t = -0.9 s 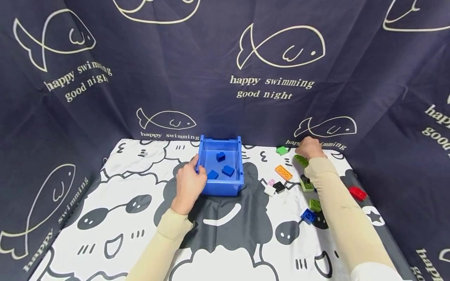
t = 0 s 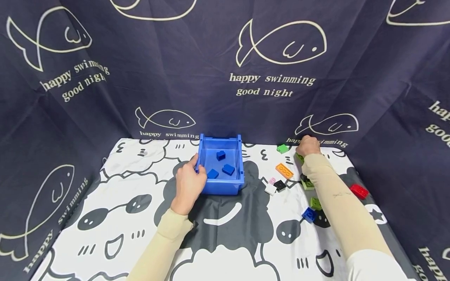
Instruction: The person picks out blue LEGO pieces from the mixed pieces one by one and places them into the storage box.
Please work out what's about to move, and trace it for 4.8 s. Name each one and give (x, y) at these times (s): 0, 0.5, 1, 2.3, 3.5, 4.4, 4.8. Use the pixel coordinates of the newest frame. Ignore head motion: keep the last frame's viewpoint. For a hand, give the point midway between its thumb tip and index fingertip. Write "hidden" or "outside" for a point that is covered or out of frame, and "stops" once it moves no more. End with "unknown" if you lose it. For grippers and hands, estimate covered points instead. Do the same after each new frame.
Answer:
small blue LEGO brick: hidden hidden hidden (245, 119) hidden (221, 162) (221, 162)
right hand: (307, 147) (311, 147) (317, 136) (246, 118) (221, 153) (226, 142) (247, 132)

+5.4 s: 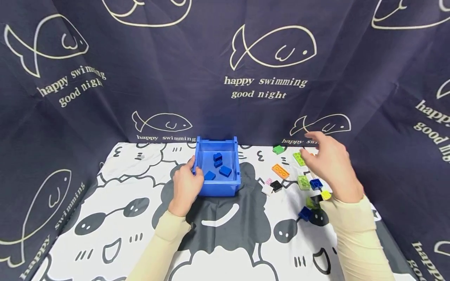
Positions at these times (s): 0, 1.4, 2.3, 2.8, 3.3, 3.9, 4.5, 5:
dark blue square LEGO brick: (316, 184) (313, 183) (315, 174) (293, 145) (259, 130) (226, 130) hidden hidden
right hand: (310, 142) (318, 187) (318, 176) (295, 145) (259, 130) (228, 132) (216, 151) (216, 157)

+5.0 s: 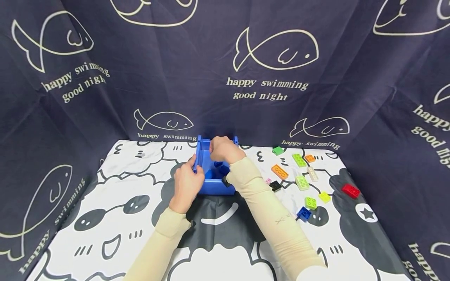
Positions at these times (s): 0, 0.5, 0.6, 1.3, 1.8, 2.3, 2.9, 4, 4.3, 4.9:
blue square LEGO brick: (304, 214) (304, 214) (304, 214) (304, 214) (304, 214) (304, 214) (304, 214) hidden hidden (298, 203)
right hand: (218, 156) (217, 159) (217, 160) (218, 150) (236, 139) (270, 151) (296, 182) (304, 215) (305, 218) (304, 206)

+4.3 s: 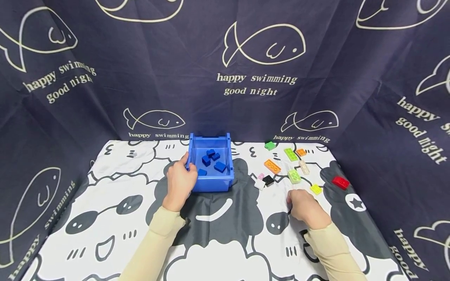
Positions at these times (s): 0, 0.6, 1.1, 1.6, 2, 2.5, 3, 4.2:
blue square LEGO brick: hidden (290, 196) (292, 180) (290, 157) (273, 140) (244, 129) (218, 142) hidden
right hand: (298, 210) (296, 199) (296, 184) (292, 159) (274, 141) (245, 130) (218, 144) (214, 161)

